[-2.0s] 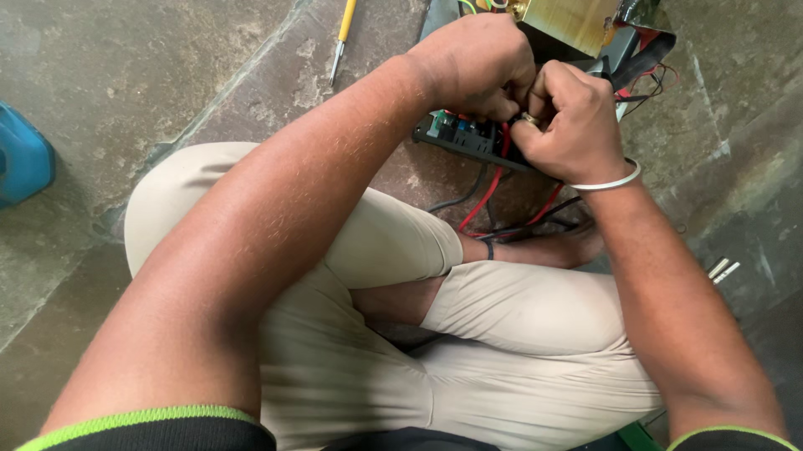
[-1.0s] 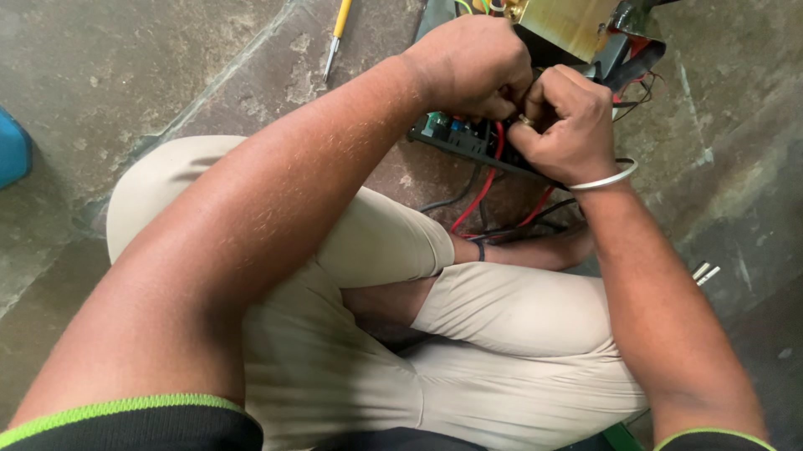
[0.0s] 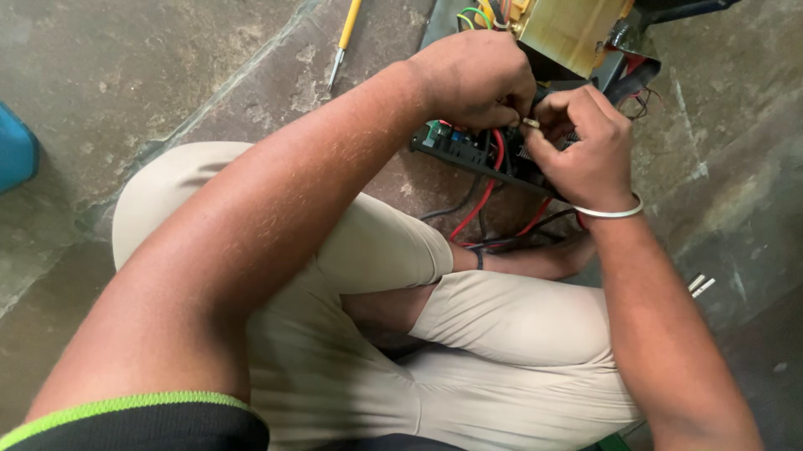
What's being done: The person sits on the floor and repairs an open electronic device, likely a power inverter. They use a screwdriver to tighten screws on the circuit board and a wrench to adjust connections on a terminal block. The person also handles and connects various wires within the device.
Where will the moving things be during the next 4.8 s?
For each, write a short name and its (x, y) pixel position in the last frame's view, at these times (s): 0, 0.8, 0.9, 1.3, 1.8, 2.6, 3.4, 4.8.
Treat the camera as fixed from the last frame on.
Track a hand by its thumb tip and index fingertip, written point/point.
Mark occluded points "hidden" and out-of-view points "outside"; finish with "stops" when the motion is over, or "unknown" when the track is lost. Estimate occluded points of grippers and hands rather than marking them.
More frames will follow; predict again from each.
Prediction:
silver open-ended wrench: hidden hidden hidden hidden hidden (677, 307) (677, 307) (574, 107)
small beige wire connector: (531, 123) (534, 101) (538, 97) (551, 89) (542, 97) (510, 79) (528, 75) (539, 69)
left hand: (507, 119)/(513, 112) (521, 110)/(510, 107) (523, 105)/(509, 107) (546, 95)/(542, 84) (536, 101)/(534, 89) (518, 89)/(494, 79) (527, 89)/(518, 71) (535, 78)/(537, 71)
right hand: (529, 123)/(547, 113) (544, 105)/(543, 94) (561, 103)/(552, 91) (591, 107)/(590, 93) (698, 172)/(703, 155) (551, 158)/(555, 134) (709, 243)/(694, 246) (591, 126)/(599, 95)

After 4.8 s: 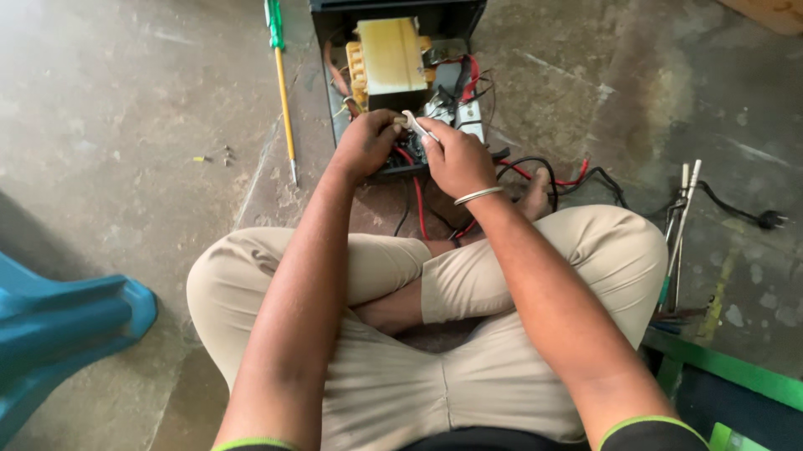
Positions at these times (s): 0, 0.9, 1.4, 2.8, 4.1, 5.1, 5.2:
left hand: (398, 127)/(402, 122) (418, 133)/(400, 134) (415, 137)/(406, 133) (412, 138)/(409, 130) (401, 135)/(399, 133) stops
right hand: (424, 137)/(421, 118) (434, 133)/(428, 125) (436, 127)/(432, 116) (434, 142)/(438, 127) (401, 129)/(425, 117) (430, 124)/(424, 110) (427, 128)/(423, 105)

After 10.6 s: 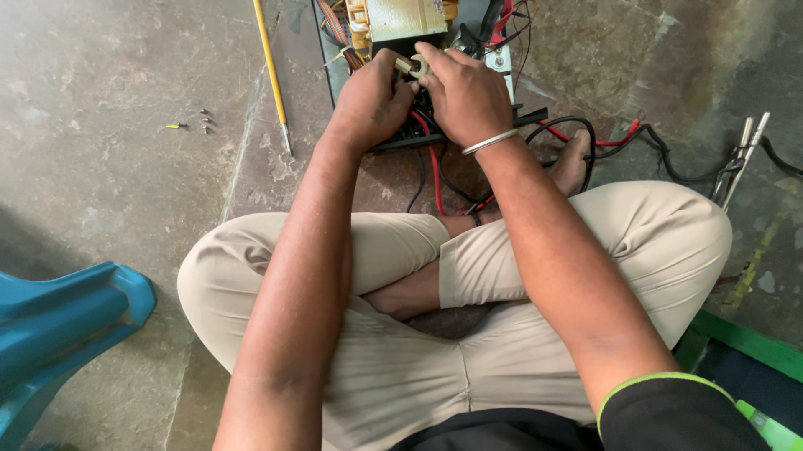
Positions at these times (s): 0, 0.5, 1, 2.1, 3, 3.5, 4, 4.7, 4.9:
silver open-ended wrench: (425, 69) (426, 67) (428, 62) (440, 74) (429, 70) (428, 71) (504, 65) (598, 58) (617, 116)
small beige wire connector: (403, 66) (401, 64) (402, 60) (406, 69) (402, 70) (403, 72) (413, 93) (420, 102) (419, 103)
left hand: (408, 82)/(395, 69) (407, 80)/(390, 72) (406, 74)/(391, 68) (402, 77)/(408, 76) (401, 76)/(405, 83) (401, 77)/(400, 83) (411, 94)/(407, 96) (414, 118)/(421, 93) (412, 118)/(419, 91)
right hand: (424, 77)/(420, 41) (421, 75)/(420, 38) (427, 70)/(428, 35) (427, 78)/(417, 41) (421, 80)/(412, 41) (425, 80)/(415, 43) outside (588, 78)/(597, 67) (600, 105)/(608, 94)

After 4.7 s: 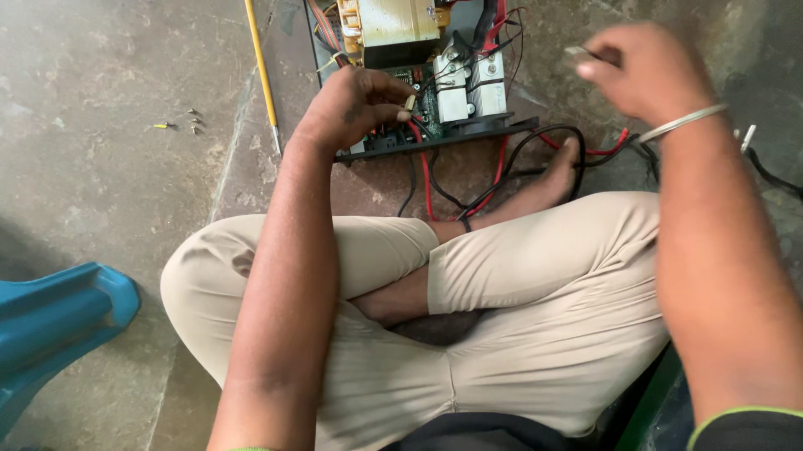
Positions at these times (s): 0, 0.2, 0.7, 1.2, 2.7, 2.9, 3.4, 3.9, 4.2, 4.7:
silver open-ended wrench: (590, 56) (610, 114) (550, 110) stops
small beige wire connector: (410, 101) (410, 102) (412, 89) (412, 83) (411, 88) (410, 87) (409, 85) (404, 76) stops
left hand: (404, 117)/(412, 92) (402, 117)/(409, 90) (404, 97)/(401, 89) (401, 98)/(403, 80) (397, 109)/(395, 106) (397, 124)/(398, 116) (392, 120)/(411, 83) (392, 120)/(396, 81) (397, 116)/(398, 80) (398, 121)/(398, 77)
right hand: (580, 76)/(589, 65) (593, 102)/(601, 91) (556, 37)/(567, 37) (426, 90)/(419, 77) (414, 93)/(419, 89) (415, 97)/(417, 88) (414, 84)/(422, 89) (411, 86)/(411, 82) (413, 92)/(413, 85) (415, 92)/(408, 80)

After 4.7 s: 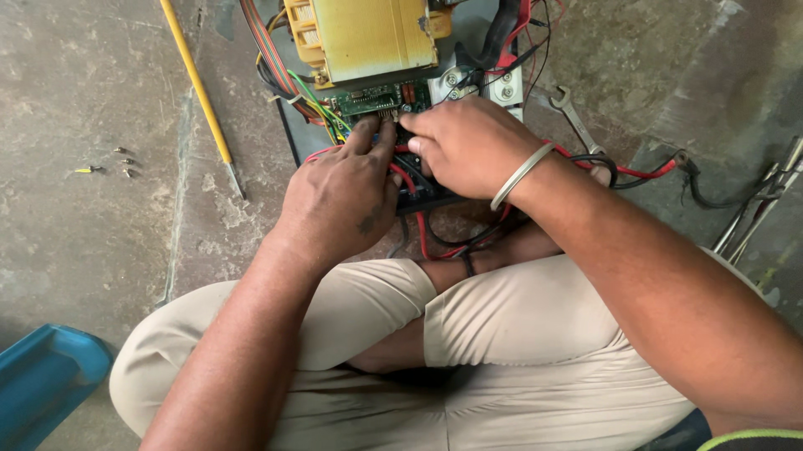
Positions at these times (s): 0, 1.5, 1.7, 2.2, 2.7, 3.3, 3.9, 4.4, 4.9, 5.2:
right hand: (409, 141)/(398, 120) (431, 170)/(412, 123) (429, 170)/(411, 125) (427, 173)/(411, 124) (425, 173)/(412, 124) (423, 173)/(406, 123) (422, 171)/(408, 120) (420, 173)/(407, 125) (478, 130)/(448, 105) (473, 199)/(450, 146)

